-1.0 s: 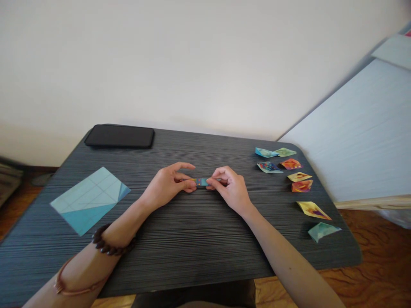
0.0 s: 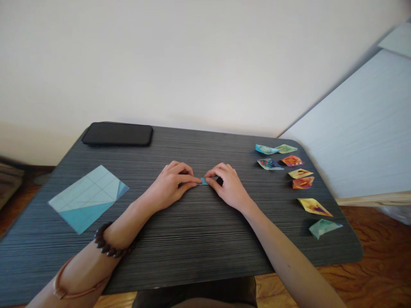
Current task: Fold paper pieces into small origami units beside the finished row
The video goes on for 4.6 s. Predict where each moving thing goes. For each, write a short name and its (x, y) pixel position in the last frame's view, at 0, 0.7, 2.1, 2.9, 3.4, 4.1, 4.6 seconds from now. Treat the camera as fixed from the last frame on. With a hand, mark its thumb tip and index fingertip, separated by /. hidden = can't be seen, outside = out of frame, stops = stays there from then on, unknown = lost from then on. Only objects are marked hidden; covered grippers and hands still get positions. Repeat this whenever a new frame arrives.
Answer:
left hand: (196, 184)/(202, 182) (194, 186)/(198, 187) (193, 183)/(198, 183) (191, 184)/(194, 186) (192, 186)/(192, 181) (195, 183)/(197, 182) (192, 185)/(197, 183)
right hand: (207, 179)/(205, 179) (209, 184)/(200, 188) (210, 184)/(202, 179) (206, 183)/(203, 179) (208, 186)/(214, 176) (203, 186)/(203, 185) (206, 186)/(205, 185)

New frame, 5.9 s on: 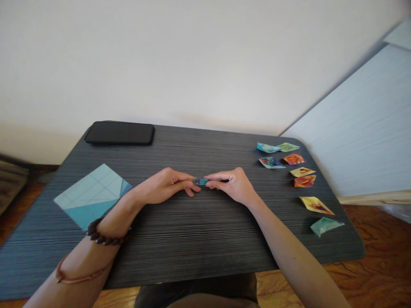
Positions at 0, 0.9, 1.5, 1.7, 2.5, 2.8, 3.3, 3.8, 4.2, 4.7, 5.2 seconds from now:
left hand: (194, 185)/(202, 189) (194, 177)/(196, 178) (194, 179)/(197, 177) (193, 180)/(197, 177) (196, 179)/(199, 178) (196, 178)/(197, 178) (196, 179)/(198, 178) (197, 179)/(199, 176) (197, 178)/(200, 175) (194, 179)/(195, 175) (195, 179)/(193, 177)
right hand: (207, 185)/(203, 179) (212, 183)/(205, 183) (213, 180)/(208, 182) (212, 181)/(208, 180) (212, 180)/(205, 179) (212, 178)/(208, 178) (210, 178)/(205, 177) (209, 178)/(203, 177) (209, 178)/(204, 176) (210, 176)/(205, 174) (210, 181)/(206, 180)

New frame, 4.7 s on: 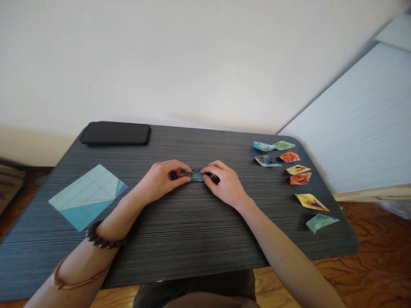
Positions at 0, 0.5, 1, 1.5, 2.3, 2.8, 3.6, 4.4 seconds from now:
dark blue multicolored origami paper: (196, 175) (197, 177) (196, 178) (196, 181) (196, 181) (198, 178) (231, 175) (270, 180)
left hand: (191, 179)/(191, 174) (191, 179)/(190, 176) (192, 178)/(192, 175) (189, 180)/(192, 178) (191, 180)/(193, 179) (193, 177)/(194, 173) (192, 173)/(191, 171) (196, 184)/(199, 181)
right hand: (207, 175)/(201, 173) (206, 181)/(202, 179) (205, 179)/(201, 179) (202, 181)/(197, 178) (202, 179)/(198, 179) (205, 182)/(200, 177) (248, 179)/(240, 178) (271, 181)/(261, 177)

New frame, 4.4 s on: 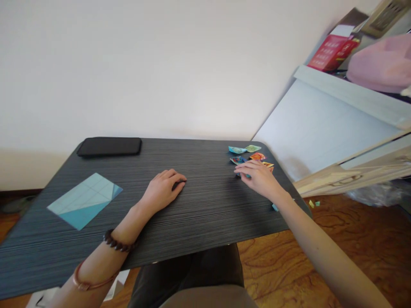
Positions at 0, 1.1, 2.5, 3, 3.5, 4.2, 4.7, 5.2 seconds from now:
light blue grid-patterned paper: (85, 200) (150, 177) (185, 171) (182, 173) (180, 181) stops
left hand: (183, 183)/(185, 181) (148, 183)/(152, 172) (166, 150)/(179, 162) (179, 170)/(177, 158) (174, 170)/(172, 165) (171, 172)/(172, 171) stops
right hand: (242, 175)/(235, 173) (180, 184)/(175, 176) (196, 166)/(189, 164) (190, 171)/(188, 170) (196, 181)/(183, 170) (197, 186)/(181, 177) (197, 185)/(180, 179) (197, 184)/(180, 180)

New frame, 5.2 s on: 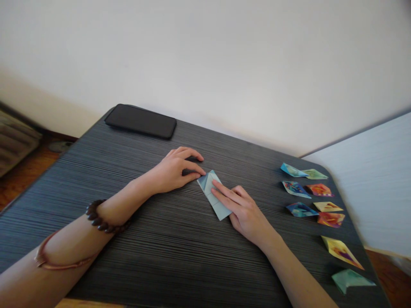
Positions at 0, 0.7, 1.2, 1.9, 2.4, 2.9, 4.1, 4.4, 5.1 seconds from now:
light blue grid-patterned paper: (215, 195) (215, 195) (216, 196) (217, 197) (218, 197) (217, 196) (228, 192) (226, 195) (223, 199)
left hand: (199, 175)/(206, 175) (200, 174)/(206, 174) (205, 178)/(213, 174) (205, 178)/(216, 174) (205, 178)/(215, 175) (204, 179)/(215, 174) (222, 181)/(220, 184) (222, 181)/(214, 190) (223, 186)/(218, 191)
right hand: (231, 204)/(211, 191) (231, 204)/(210, 191) (231, 204)/(209, 191) (228, 212)/(212, 193) (222, 184)/(216, 181) (225, 190)/(220, 185) (238, 187)/(236, 177) (239, 186)/(233, 182) (236, 190)/(232, 185)

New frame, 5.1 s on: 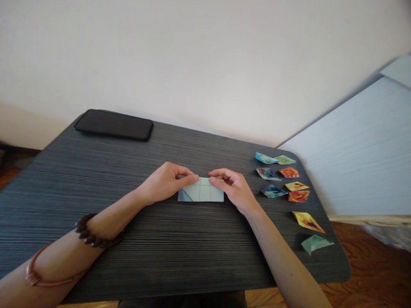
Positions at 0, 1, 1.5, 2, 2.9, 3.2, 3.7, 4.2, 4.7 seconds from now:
light blue grid-patterned paper: (201, 190) (195, 194) (191, 186) (198, 198) (199, 197) (195, 196) (192, 190) (200, 192) (196, 195)
left hand: (198, 178)/(197, 184) (195, 180)/(192, 184) (187, 174)/(186, 178) (192, 187)/(195, 190) (196, 185)/(198, 187) (191, 185)/(195, 188) (187, 181)/(190, 184) (179, 179)/(184, 181) (192, 188)/(199, 183)
right hand: (211, 180)/(209, 176) (212, 188)/(212, 192) (217, 182)/(211, 183) (207, 190)/(206, 194) (207, 189)/(206, 192) (212, 189)/(207, 192) (218, 183)/(210, 185) (215, 184)/(213, 190) (205, 185)/(210, 183)

